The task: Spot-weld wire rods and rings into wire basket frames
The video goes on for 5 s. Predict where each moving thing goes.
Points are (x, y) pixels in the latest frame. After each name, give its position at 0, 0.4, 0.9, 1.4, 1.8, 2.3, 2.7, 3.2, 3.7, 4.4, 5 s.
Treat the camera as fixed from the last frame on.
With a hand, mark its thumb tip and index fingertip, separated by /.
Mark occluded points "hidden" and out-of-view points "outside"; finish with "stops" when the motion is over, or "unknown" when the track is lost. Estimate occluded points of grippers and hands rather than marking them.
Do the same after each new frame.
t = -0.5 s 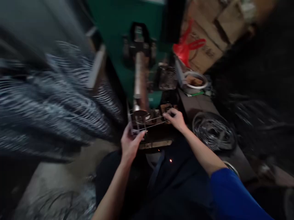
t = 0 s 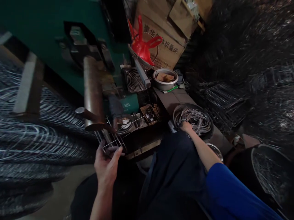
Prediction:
wire basket frame: (113, 136) (114, 138) (114, 137) (116, 136) (114, 137) (115, 138) (116, 147) (112, 155) (115, 153) (112, 147) (113, 143)
U-shaped wire rod: hidden hidden hidden (195, 133) (204, 131) (207, 130) (178, 112) (151, 117) (135, 133) (131, 128) (130, 126)
left hand: (122, 147)/(106, 139) (123, 147)/(107, 140) (123, 147)/(110, 140) (124, 147)/(111, 141) (125, 146)/(112, 143) (123, 145)/(113, 138) (120, 161)/(110, 150) (114, 169)/(104, 158) (119, 170)/(108, 158) (118, 162)/(106, 151) (118, 157)/(107, 148)
right hand: (179, 127)/(182, 124) (189, 123)/(188, 120) (189, 123)/(188, 119) (199, 136)/(201, 136) (209, 132)/(209, 130) (215, 130)/(214, 132) (189, 115)/(187, 108) (160, 113)/(162, 112) (143, 126)/(154, 128) (139, 122)/(150, 123) (138, 121)/(149, 122)

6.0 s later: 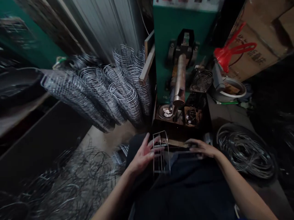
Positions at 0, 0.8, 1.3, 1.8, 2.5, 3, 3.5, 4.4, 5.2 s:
wire basket frame: (165, 153) (170, 126) (170, 122) (170, 121) (170, 120) (171, 117) (172, 119) (173, 166) (175, 155)
U-shaped wire rod: (184, 152) (182, 122) (181, 117) (181, 116) (180, 119) (180, 116) (182, 118) hidden hidden
left hand: (152, 156)/(151, 134) (169, 135)/(161, 121) (170, 130)/(162, 118) (169, 130)/(163, 117) (171, 129)/(162, 117) (171, 124)/(162, 113) (172, 125)/(164, 114) (174, 139)/(178, 134) (166, 123)/(168, 123)
right hand: (191, 151)/(186, 144) (190, 118)/(197, 124) (188, 114)/(195, 119) (188, 113)/(194, 118) (188, 116)/(194, 123) (188, 112)/(193, 119) (194, 115)/(195, 116) (188, 143)/(183, 138) (185, 125)/(183, 122)

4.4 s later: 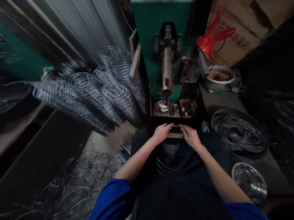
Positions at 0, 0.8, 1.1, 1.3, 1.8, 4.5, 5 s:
wire basket frame: (172, 153) (172, 143) (171, 141) (172, 141) (172, 140) (162, 125) (160, 124)
left hand: (170, 130)/(173, 125) (160, 115)/(163, 115) (158, 112)/(160, 114) (158, 112)/(159, 115) (157, 112)/(159, 114) (163, 136)/(153, 131) (162, 134)/(152, 128)
right hand: (183, 131)/(179, 127) (177, 115)/(176, 113) (175, 111)/(175, 111) (175, 110)/(174, 110) (174, 110)/(174, 109) (233, 136)/(229, 133) (176, 120)/(171, 118)

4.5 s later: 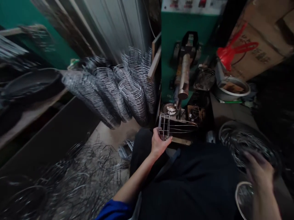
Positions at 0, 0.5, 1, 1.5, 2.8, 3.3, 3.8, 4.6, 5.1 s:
wire basket frame: (171, 126) (170, 125) (167, 118) (165, 115) (172, 158) (173, 157) (168, 144) (168, 125) (166, 120)
short metal pin: hidden (183, 119) (180, 113) (179, 111) hidden hidden hidden hidden hidden
left hand: (171, 138)/(162, 130) (170, 135)/(161, 128) (168, 129)/(158, 122) (166, 125)/(156, 119) (165, 153)/(164, 148) (167, 174)/(169, 163) (170, 157)/(156, 138) (169, 133)/(157, 118) (168, 129)/(152, 113)
right hand: (246, 151)/(240, 146) (186, 124)/(181, 121) (182, 118)/(177, 115) (181, 115)/(175, 112) unknown

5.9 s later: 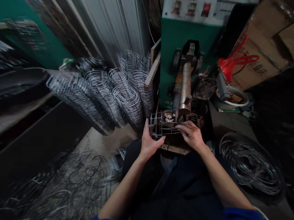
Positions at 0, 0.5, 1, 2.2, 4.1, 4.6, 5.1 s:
left hand: (164, 136)/(147, 119) (164, 137)/(147, 120) (163, 133)/(150, 117) (162, 130)/(154, 115) unknown
right hand: (180, 129)/(175, 127) (181, 128)/(178, 126) (184, 124)/(181, 124) (192, 127)/(188, 124) (233, 159)/(236, 158) (238, 159)/(238, 158) (245, 161)/(243, 159)

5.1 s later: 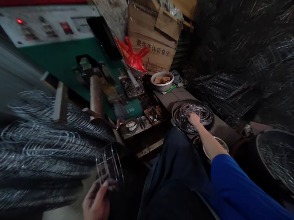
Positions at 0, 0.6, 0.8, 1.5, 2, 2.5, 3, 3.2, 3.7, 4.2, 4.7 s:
wire basket frame: (109, 166) (128, 157) (124, 158) (109, 162) (107, 151) (108, 147) (110, 142) (109, 141) (108, 137) (108, 135) (109, 135)
U-shaped wire rod: hidden (190, 110) (181, 115) (132, 138) (131, 139) (130, 137) (130, 132) (130, 131) (130, 127) (130, 125) (131, 125)
left hand: (110, 183)/(107, 178) (125, 169)/(126, 163) (126, 169)/(122, 160) (115, 168)/(107, 159) (114, 161)/(105, 152) (114, 155)/(105, 148) (114, 148)/(106, 142) (113, 146)/(105, 140) (112, 142)/(105, 138) (112, 140)/(106, 135) (113, 138)/(106, 134)
right hand: (188, 117)/(188, 116) (188, 111)/(187, 111) unknown

